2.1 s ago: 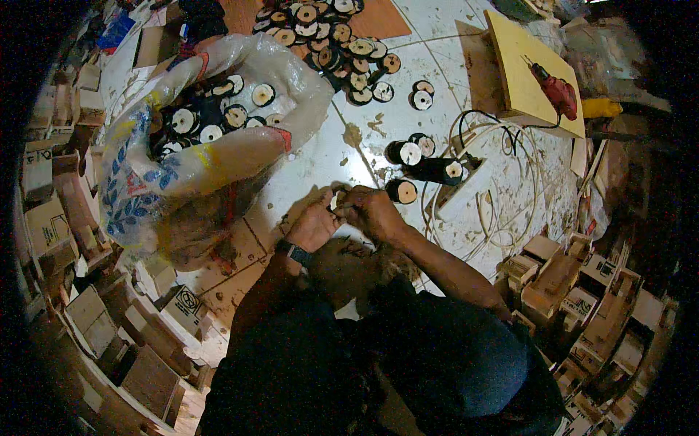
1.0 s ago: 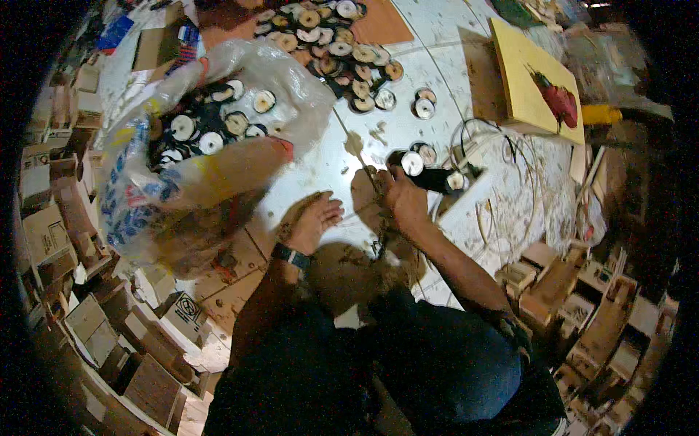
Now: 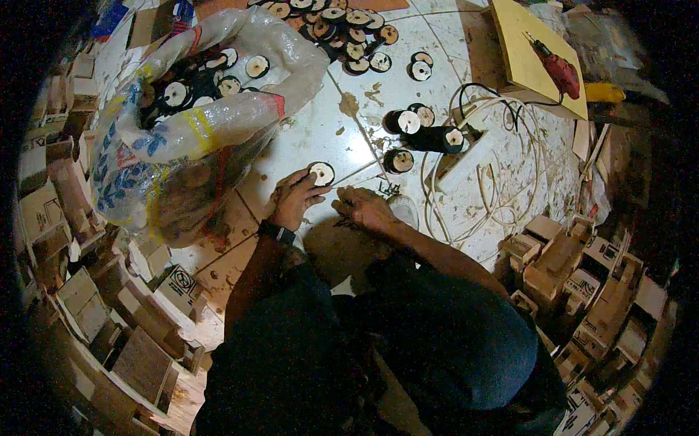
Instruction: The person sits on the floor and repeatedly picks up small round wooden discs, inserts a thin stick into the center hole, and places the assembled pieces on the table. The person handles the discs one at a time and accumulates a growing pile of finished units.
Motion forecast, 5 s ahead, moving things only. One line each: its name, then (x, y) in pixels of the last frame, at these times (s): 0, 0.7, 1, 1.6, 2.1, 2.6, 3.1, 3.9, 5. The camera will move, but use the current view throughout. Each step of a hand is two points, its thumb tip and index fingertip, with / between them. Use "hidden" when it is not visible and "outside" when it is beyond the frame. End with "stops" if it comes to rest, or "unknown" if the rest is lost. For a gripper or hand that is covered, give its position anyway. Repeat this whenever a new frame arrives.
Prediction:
black-rimmed wooden disc: (321, 174) (339, 171) (335, 146) hidden hidden hidden hidden hidden hidden
black-rimmed wooden disc: (408, 122) (408, 122) (408, 122) (379, 140) (347, 159) (318, 186) (311, 173) (335, 177) (308, 170)
left hand: (313, 176)/(316, 173) (329, 173)/(335, 165) (317, 156)/(328, 151) (325, 167)/(330, 161) (331, 157)/(349, 154) (304, 175)/(324, 174) (323, 178)/(323, 167) (347, 194)/(329, 162) (295, 156)/(325, 159)
right hand: (347, 213)/(335, 200) (346, 171)/(343, 162) (340, 158)/(342, 138) (377, 116)/(389, 102) (357, 168)/(354, 134) (363, 215)/(356, 202) (371, 212)/(364, 199) (354, 188)/(345, 175) (371, 216)/(362, 201)

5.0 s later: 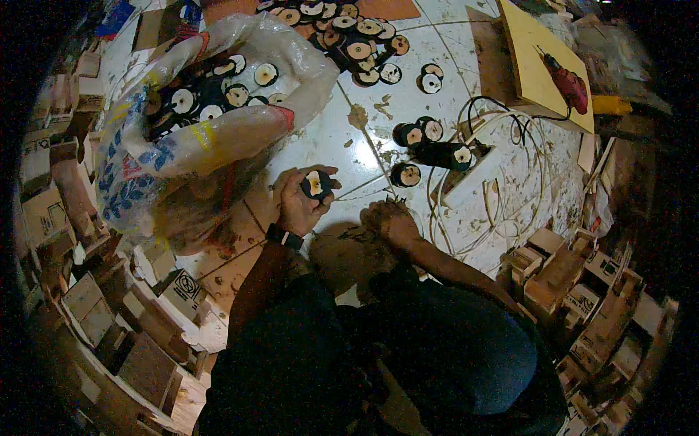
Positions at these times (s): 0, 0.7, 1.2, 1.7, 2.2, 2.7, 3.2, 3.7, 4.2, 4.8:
black-rimmed wooden disc: (316, 184) (344, 186) (364, 114) hidden hidden hidden hidden hidden hidden hidden
black-rimmed wooden disc: (414, 137) (414, 137) (401, 142) (387, 146) (373, 152) (326, 190) (343, 179) (357, 143) hidden hidden
left hand: (303, 168)/(333, 171) (349, 199)/(346, 165) (361, 185)/(329, 141) (345, 190)/(324, 158) (339, 172)/(343, 164) (316, 187)/(323, 181) (332, 183)/(340, 170) (318, 158)/(336, 157) (329, 179)/(335, 172) (369, 199)/(367, 179)
right hand: (376, 228)/(368, 212) (355, 193)/(352, 188) (361, 122)/(369, 120) (389, 146)/(395, 118) (368, 164)/(373, 140) (354, 227)/(345, 215) (355, 178)/(353, 168) (360, 156)/(365, 135) (385, 121)/(396, 111) (378, 226)/(375, 212)

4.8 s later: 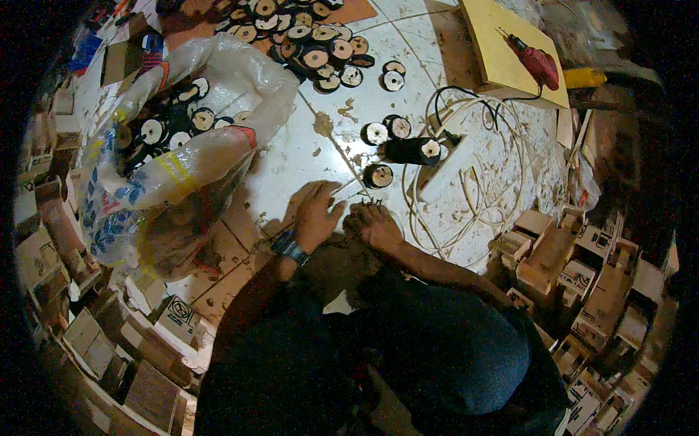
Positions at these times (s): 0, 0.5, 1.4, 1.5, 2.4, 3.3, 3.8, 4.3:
black-rimmed wooden disc: (381, 175) (369, 172) (324, 192) (325, 190) hidden hidden hidden hidden
black-rimmed wooden disc: (376, 134) (376, 134) (376, 134) (376, 134) hidden (309, 206) (316, 201) (320, 189)
left hand: (344, 205)/(340, 185) (371, 185)/(364, 160) (310, 189)/(329, 183) (310, 188)/(328, 182) (315, 171)/(332, 172) (297, 195)/(314, 196) (303, 195)/(318, 195) (305, 180)/(322, 178)
right hand: (359, 230)/(354, 217) (351, 233)/(348, 228) (334, 200)/(329, 187) (332, 201)/(328, 186) (359, 142)/(370, 124) (354, 232)/(346, 218) (342, 206)/(337, 195) (327, 206)/(318, 185)

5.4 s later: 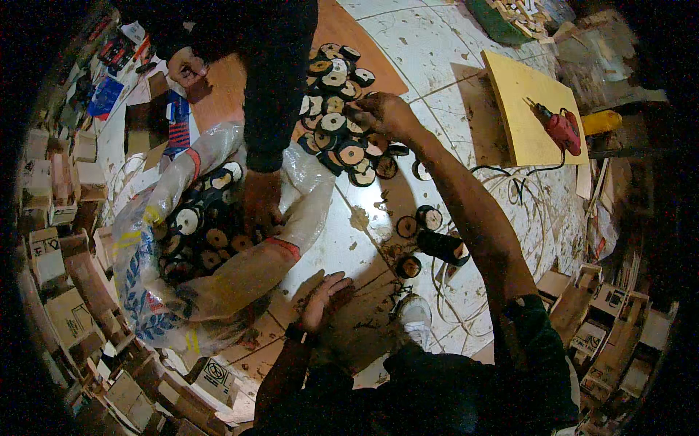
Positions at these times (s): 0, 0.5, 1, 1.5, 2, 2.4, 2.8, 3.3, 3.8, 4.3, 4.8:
black-rimmed wooden disc: (406, 227) (406, 227) (373, 264) (340, 300) (347, 292) (350, 293) (351, 294) (355, 295) (356, 302) (360, 161) hidden
left hand: (327, 278)/(344, 275) (325, 280)/(342, 275) (339, 274)/(348, 266) (328, 285)/(351, 282) (359, 295)/(342, 271) (364, 301)/(347, 274) (367, 300)/(349, 279) (370, 303)/(351, 278) (368, 307)/(348, 272) (366, 273)/(336, 239) (364, 284)/(359, 267)
right hand: (356, 120)/(356, 102) (394, 130)/(399, 113) (389, 241)/(387, 223) (400, 296)/(397, 280) (398, 296)/(397, 280) (396, 297)/(396, 284) (387, 290)/(391, 273) (380, 285)/(376, 275) (369, 309)/(361, 303) (366, 168)/(367, 163) (393, 295)/(397, 286)

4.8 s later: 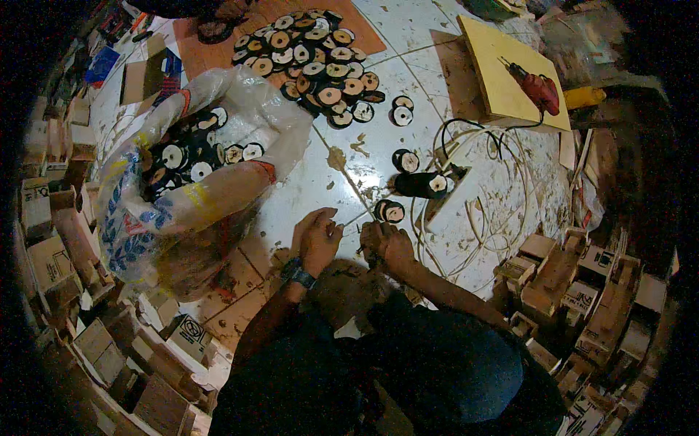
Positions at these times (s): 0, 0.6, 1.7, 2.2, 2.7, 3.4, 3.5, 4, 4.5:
black-rimmed wooden disc: (393, 213) (396, 213) (341, 200) (342, 69) hidden hidden hidden hidden hidden
left hand: (341, 226)/(336, 208) (389, 225)/(398, 200) (322, 194)/(341, 189) (310, 212)/(330, 213) (312, 219)/(329, 217) stops
right hand: (372, 241)/(376, 232) (379, 261)/(373, 247) (343, 195)/(347, 188) (342, 68)/(356, 48) (338, 72)/(344, 53) (345, 57)/(357, 68) (343, 59)/(356, 68) (327, 64)/(330, 55) (342, 72)/(335, 54)

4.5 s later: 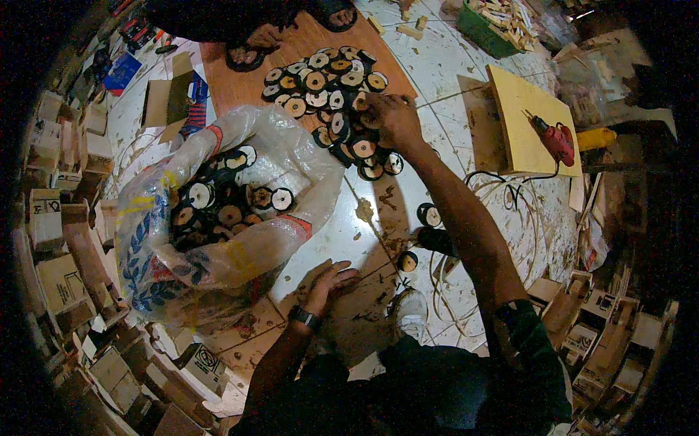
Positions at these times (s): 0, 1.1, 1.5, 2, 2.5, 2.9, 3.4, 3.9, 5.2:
black-rimmed wooden disc: (408, 262) (408, 262) (408, 262) (408, 262) (408, 262) (408, 262) hidden hidden (354, 279)
black-rimmed wooden disc: hidden (406, 113) (347, 257) (335, 277) (342, 277) (362, 268) (362, 235) hidden hidden
left hand: (334, 265)/(348, 264) (336, 269)/(349, 265) (341, 252)/(349, 248) (335, 276)/(335, 271) (338, 277)/(340, 270) (350, 269)/(357, 256) (329, 251)/(347, 245) (330, 261)/(339, 256) (343, 268)/(360, 264)
right hand: (375, 121)/(370, 101) (415, 115)/(403, 115) (359, 271)/(358, 248) (381, 298)/(376, 284) (383, 296)/(376, 283) (376, 264)/(374, 256) (361, 249)/(365, 224) (380, 234)/(387, 223) (386, 271)/(382, 263)

